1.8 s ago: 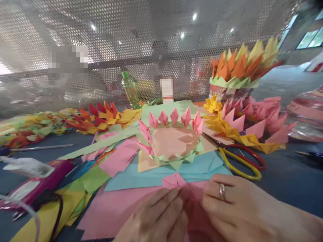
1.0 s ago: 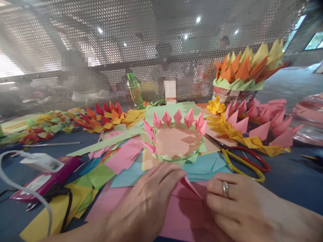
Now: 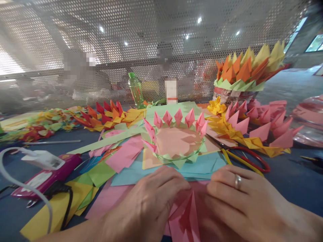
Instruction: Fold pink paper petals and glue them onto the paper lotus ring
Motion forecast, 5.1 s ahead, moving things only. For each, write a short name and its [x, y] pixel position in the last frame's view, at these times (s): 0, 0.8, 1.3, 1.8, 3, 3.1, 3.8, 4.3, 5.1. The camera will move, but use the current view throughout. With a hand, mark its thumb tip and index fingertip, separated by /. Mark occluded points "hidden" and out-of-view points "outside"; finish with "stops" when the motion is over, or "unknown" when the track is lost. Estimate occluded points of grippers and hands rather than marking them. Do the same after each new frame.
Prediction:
folded pink paper petal: [187, 214] [187, 216] [190, 201] [195, 200] [198, 196] [198, 196] [195, 194] [195, 194] [191, 195]
left hand: [180, 199]/[192, 197] [178, 200]/[194, 199] [172, 196]/[187, 199] [190, 230]/[185, 234] [185, 201]/[188, 211] [185, 201]/[189, 211] [185, 199]/[188, 211] [185, 199]/[185, 213] [183, 211]/[200, 217]
right hand: [209, 205]/[205, 209] [202, 228]/[195, 227] [201, 221]/[206, 218] [205, 203]/[209, 215] [216, 209]/[213, 218] [209, 206]/[209, 213] [204, 208]/[207, 206] [202, 207]/[206, 205] [199, 209]/[210, 205]

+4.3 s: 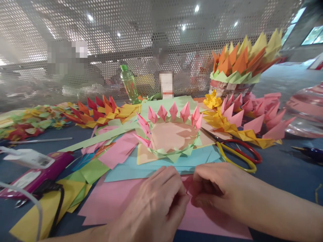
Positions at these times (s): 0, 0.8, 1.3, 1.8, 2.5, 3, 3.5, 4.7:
folded pink paper petal: [189, 187] [185, 187] [182, 189] [181, 189] [180, 188] [182, 188] [185, 170] [187, 184]
left hand: [179, 192]/[179, 205] [177, 204]/[193, 208] unknown
right hand: [196, 198]/[200, 197] [193, 201]/[204, 196] [199, 199]/[207, 198] [190, 173]/[196, 180] [192, 188]/[192, 189] [194, 193]/[183, 182] [202, 182]/[182, 174] [194, 191]/[193, 198]

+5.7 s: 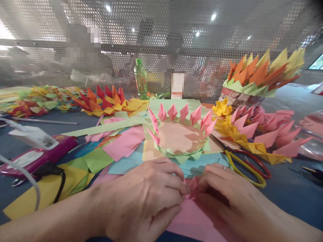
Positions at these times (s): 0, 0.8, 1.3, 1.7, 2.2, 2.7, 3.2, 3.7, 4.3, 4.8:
folded pink paper petal: [192, 188] [193, 185] [193, 185] [193, 185] [193, 184] [192, 185] [194, 185] [201, 185] [199, 128] [184, 124]
left hand: [181, 203]/[192, 214] [180, 206]/[201, 215] [182, 203]/[204, 215] unknown
right hand: [198, 193]/[199, 199] [200, 188]/[205, 196] [203, 188]/[210, 198] [202, 190]/[206, 199] [200, 186]/[205, 197] [203, 185]/[201, 189] [211, 183]/[194, 178] [207, 183]/[210, 185] [220, 118]/[199, 118] [190, 129]/[184, 123]

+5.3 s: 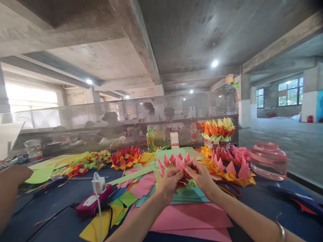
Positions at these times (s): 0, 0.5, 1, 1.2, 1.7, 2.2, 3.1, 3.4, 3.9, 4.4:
folded pink paper petal: [182, 165] [184, 164] [185, 163] [185, 165] [189, 166] [191, 164] [192, 165] [191, 165] stops
left hand: [185, 168]/[188, 171] [188, 170]/[190, 174] [187, 171]/[189, 175] [187, 172]/[188, 176] [191, 176]/[192, 182] stops
right hand: [182, 166]/[180, 163] [183, 166]/[182, 164] [183, 167]/[180, 164] [183, 166]/[180, 164] [179, 173]/[176, 172] [180, 170]/[177, 170] [182, 170]/[179, 169] [181, 170]/[178, 169] [184, 167]/[182, 164] [180, 173]/[178, 171]

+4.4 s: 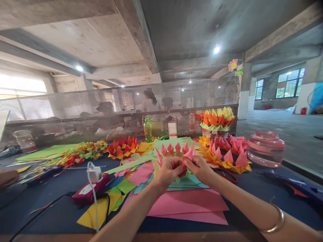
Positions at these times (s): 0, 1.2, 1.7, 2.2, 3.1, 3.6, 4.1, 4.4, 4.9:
folded pink paper petal: [188, 156] [189, 156] [183, 153] [185, 155] [178, 159] [179, 159] [177, 158] stops
blue hot glue gun: [294, 186] [294, 186] [294, 186] [294, 186] [294, 186] [294, 186] outside outside outside
left hand: [188, 164]/[188, 170] [184, 161]/[186, 164] [180, 158]/[184, 161] [179, 155]/[181, 159] [183, 158]/[181, 161] [183, 159]/[181, 161] [180, 158]/[179, 159] [180, 158]/[179, 158] [177, 152]/[178, 157]

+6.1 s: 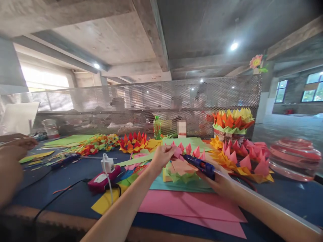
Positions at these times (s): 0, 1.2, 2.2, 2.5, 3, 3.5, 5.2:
left hand: [178, 147]/[178, 147] [180, 148]/[180, 148] [179, 147]/[179, 147] [178, 146]/[178, 146] [177, 145]/[177, 145] [175, 143]/[175, 144] [174, 142]/[175, 144]

